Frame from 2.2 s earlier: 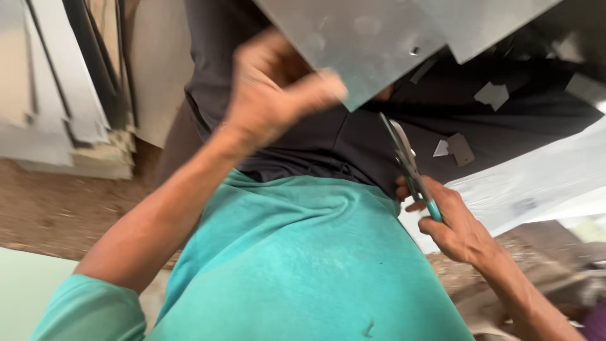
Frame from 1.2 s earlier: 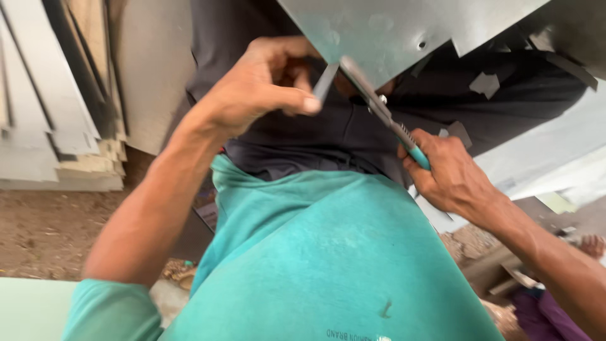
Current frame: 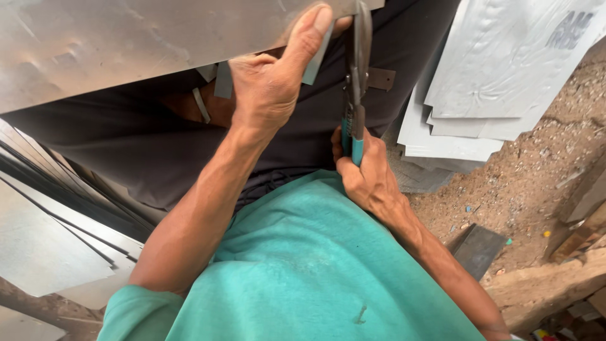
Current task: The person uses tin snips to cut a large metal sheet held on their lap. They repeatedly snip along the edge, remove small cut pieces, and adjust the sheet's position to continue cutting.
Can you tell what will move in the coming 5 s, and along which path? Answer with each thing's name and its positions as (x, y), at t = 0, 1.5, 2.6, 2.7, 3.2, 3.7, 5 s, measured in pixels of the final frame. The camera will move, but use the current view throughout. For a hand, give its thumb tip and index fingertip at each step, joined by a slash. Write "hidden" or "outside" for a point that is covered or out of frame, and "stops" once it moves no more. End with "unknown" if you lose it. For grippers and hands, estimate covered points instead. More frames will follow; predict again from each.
teal-handled tin snips: (356, 90) (313, 74) (346, 48) (384, 40) (336, 59) (330, 110) (154, 102)
large galvanized metal sheet: (151, 40) (138, 78) (68, 73) (80, 80) (102, 73) (151, 30) (77, 133)
narrow metal offcut strip: (316, 59) hidden (205, 76) stops
left hand: (323, 25)/(324, 12) (193, 63)/(215, 44) outside outside (331, 34)/outside outside (180, 83)/(176, 57)
right hand: (348, 161)/(340, 146) (383, 129)/(369, 117) (367, 103)/(373, 87) (414, 101)/(418, 94) (369, 122)/(362, 114) (347, 138)/(337, 133) (259, 154)/(248, 120)

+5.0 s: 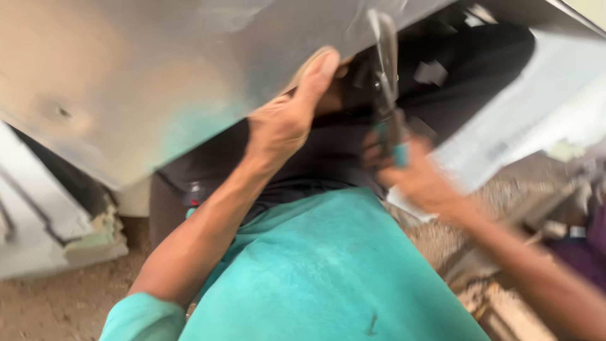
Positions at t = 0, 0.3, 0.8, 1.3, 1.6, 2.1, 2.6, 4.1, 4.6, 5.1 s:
teal-handled tin snips: (386, 95) (365, 120) (406, 115) (367, 169) stops
large galvanized metal sheet: (180, 66) (196, 78) (163, 80) (158, 61) (165, 85) (152, 52) (142, 55) (247, 56) (238, 41) (251, 40)
left hand: (324, 77)/(323, 54) (354, 89)/(372, 59) (371, 35)/(381, 57) (378, 81)/(359, 52) (219, 160)/(167, 147) (31, 104)/(40, 115) (34, 98)/(37, 116) (298, 175)/(313, 168) (261, 157)/(271, 128) (236, 102)/(232, 110)
right hand: (373, 165)/(357, 133) (341, 188)/(336, 176) (411, 161)/(416, 148) (402, 134)/(414, 114) (378, 77)/(398, 21) (284, 89)/(278, 53) (358, 43)/(368, 31) (323, 120)/(334, 112) unknown

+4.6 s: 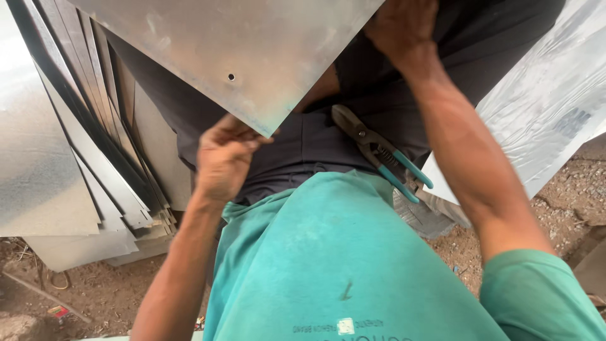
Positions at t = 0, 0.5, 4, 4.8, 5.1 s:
teal-handled tin snips: (376, 150) (376, 150) (376, 150) (442, 159) (442, 130)
large galvanized metal sheet: (237, 47) (249, 46) (288, 20) outside outside
left hand: (258, 142)/(265, 115) (228, 93)/(226, 101) (386, 36)/(377, 69) (492, 42)/(481, 49) (468, 62)/(460, 52)

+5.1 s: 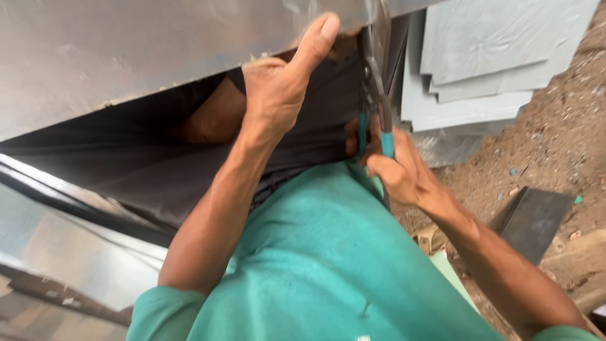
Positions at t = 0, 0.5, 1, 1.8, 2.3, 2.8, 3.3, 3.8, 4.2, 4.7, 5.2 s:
teal-handled tin snips: (377, 85) (378, 92) (295, 126) (240, 137) (214, 145) (238, 144) (273, 93) (189, 102) (191, 95) (341, 79) (332, 74)
large galvanized metal sheet: (161, 47) (176, 47) (156, 65) (123, 95) (129, 94) (112, 111) (54, 90) (24, 164) (68, 158) (145, 38) (165, 46)
rectangular metal offcut: hidden hidden hidden (169, 157) (175, 157) (118, 185) hidden hidden hidden hidden hidden
left hand: (335, 24)/(331, 8) (343, 29)/(340, 37) unknown
right hand: (378, 162)/(370, 155) (374, 162)/(360, 152) (333, 167)/(333, 141) (292, 164)/(291, 156) (268, 165)/(274, 164) (285, 154)/(289, 146) (331, 102)/(323, 104) (260, 90)/(252, 83) (252, 61)/(256, 60) (348, 167)/(327, 132) (326, 154)/(308, 128)

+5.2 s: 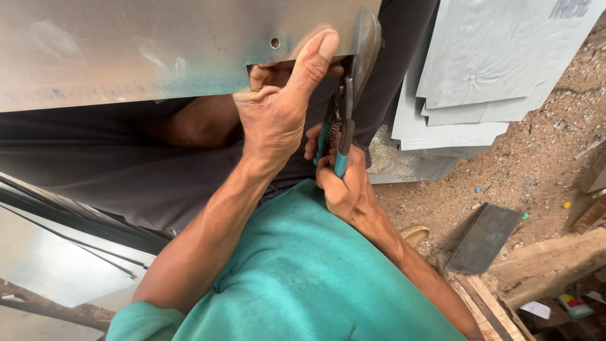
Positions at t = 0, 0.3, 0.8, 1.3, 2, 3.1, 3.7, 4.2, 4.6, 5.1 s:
teal-handled tin snips: (348, 99) (351, 96) (298, 103) (256, 117) (308, 153) (314, 174) stops
large galvanized metal sheet: (180, 47) (182, 48) (87, 111) (100, 159) (91, 118) hidden outside (86, 75) (79, 52) (118, 75)
small brown notched metal gauge: (341, 58) (341, 58) (341, 58) (341, 58) (341, 58) (341, 58) (341, 58) (341, 58) (438, 61) (454, 47)
left hand: (326, 62)/(324, 40) (327, 58)/(324, 39) (184, 113)/(188, 101) (136, 153)/(143, 160) (60, 150)/(65, 130) unknown
right hand: (328, 172)/(312, 144) (328, 158)/(317, 151) (324, 147)/(318, 136) (313, 149)/(305, 140) (342, 176)/(359, 152) (348, 101)/(350, 120) (597, 52)/(586, 55) (369, 106)/(367, 80) (435, 82)/(445, 72) (446, 59)/(454, 50)

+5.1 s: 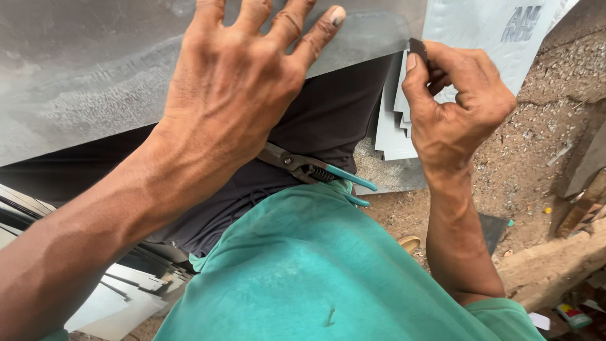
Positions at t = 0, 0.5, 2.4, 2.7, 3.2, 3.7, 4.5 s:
teal-handled tin snips: (312, 170) (312, 170) (312, 170) (312, 170) (312, 170) (312, 170) (330, 180)
large galvanized metal sheet: (142, 71) (148, 65) hidden (123, 82) (127, 68) (125, 92) (91, 195)
small brown notched metal gauge: (418, 51) hidden (428, 89) (407, 57) hidden hidden (342, 79)
right hand: (412, 61)/(417, 53) (343, 68)/(358, 45) (418, 91)/(418, 82) (406, 79)/(411, 75) (325, 72)/(338, 53) (383, 61)/(394, 33) (361, 173)/(360, 166)

